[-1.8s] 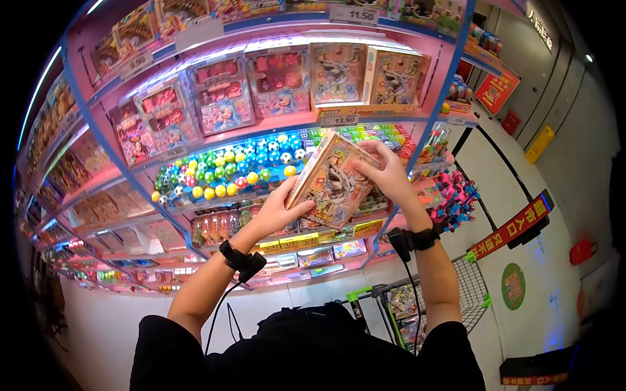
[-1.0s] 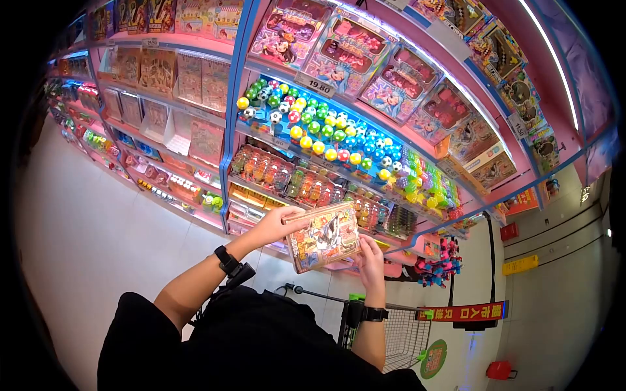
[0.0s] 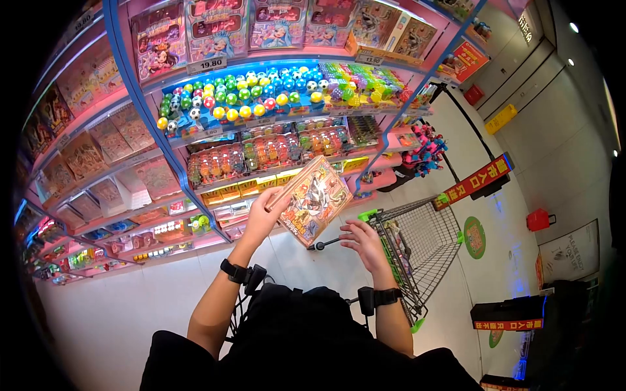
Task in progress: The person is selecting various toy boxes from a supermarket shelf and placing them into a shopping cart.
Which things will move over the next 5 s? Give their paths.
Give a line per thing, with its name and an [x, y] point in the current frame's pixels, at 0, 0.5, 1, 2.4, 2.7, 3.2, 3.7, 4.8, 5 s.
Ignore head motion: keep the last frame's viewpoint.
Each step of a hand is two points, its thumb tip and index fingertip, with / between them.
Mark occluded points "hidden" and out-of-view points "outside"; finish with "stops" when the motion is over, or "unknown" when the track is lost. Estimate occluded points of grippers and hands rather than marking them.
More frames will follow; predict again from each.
orange illustrated toy box: [311, 200] [395, 228] [404, 251] [365, 267] [333, 278] [334, 294] [320, 282] [345, 294] [344, 288]
left hand: [288, 198]/[286, 191] [373, 226]/[371, 222] [389, 271]/[378, 255] [340, 302]/[338, 269] [317, 322]/[320, 278] [305, 307]/[306, 265] [297, 305]/[290, 260] [307, 335]/[320, 291] [305, 322]/[312, 278]
right hand: [354, 226]/[347, 222] [417, 242]/[406, 234] [424, 256]/[419, 243] [335, 300]/[388, 259] [314, 311]/[362, 256] [358, 309]/[334, 280] [345, 292]/[340, 274] [357, 307]/[373, 284] [360, 309]/[376, 286]

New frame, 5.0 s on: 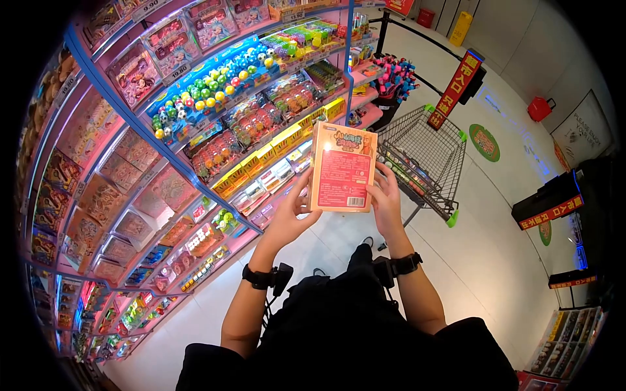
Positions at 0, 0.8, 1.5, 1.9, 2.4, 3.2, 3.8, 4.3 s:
orange illustrated toy box: [343, 168] [344, 164] [325, 190] [328, 174] [313, 179] [335, 201] [342, 185] [354, 137]
left hand: [322, 211]/[310, 168] [315, 203]/[309, 167] [292, 188]/[293, 176] [295, 192]/[293, 173] [299, 198]/[288, 176] [318, 216]/[305, 184] [326, 197]/[311, 179] [355, 155]/[344, 145]
right hand: [369, 186]/[375, 164] [361, 201]/[378, 159] [362, 179]/[343, 181] [357, 189]/[353, 177] [343, 203]/[354, 174] [370, 192]/[363, 187] [368, 199]/[357, 199] [379, 182]/[373, 162]

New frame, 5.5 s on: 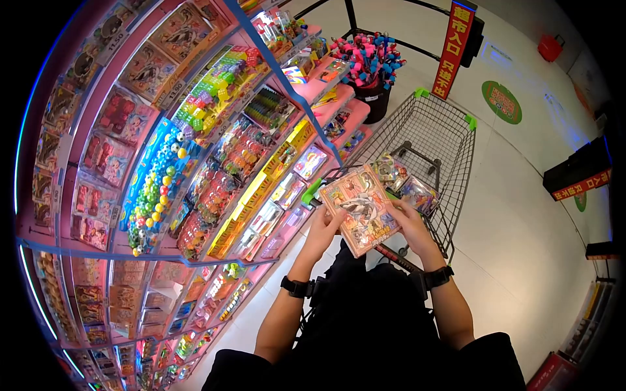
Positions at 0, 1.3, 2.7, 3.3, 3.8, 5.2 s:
orange illustrated toy box: [361, 209] [423, 174] [411, 174] [414, 189] [419, 181] [392, 171]
multicolored toy pack: [389, 172] [389, 172] [394, 161] [387, 179] [382, 183] hidden
left hand: [344, 209]/[340, 199] [377, 156]/[379, 160] [388, 156]/[391, 146] [381, 175]/[385, 164] [377, 183]/[389, 174] [385, 174]/[399, 166]
right hand: [390, 207]/[386, 202] [439, 179]/[435, 186] [415, 182]/[420, 191] [424, 196]/[426, 203] [429, 187]/[431, 194] [420, 204]/[420, 206]

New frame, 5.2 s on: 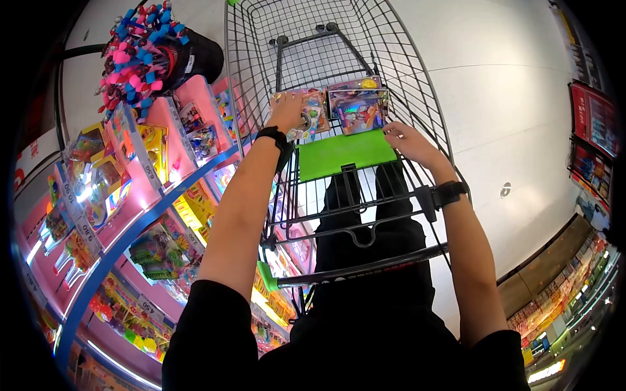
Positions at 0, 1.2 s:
left hand: [300, 123]/[302, 94] [359, 288]/[314, 282]
right hand: [386, 138]/[384, 132] [420, 243]/[398, 210]

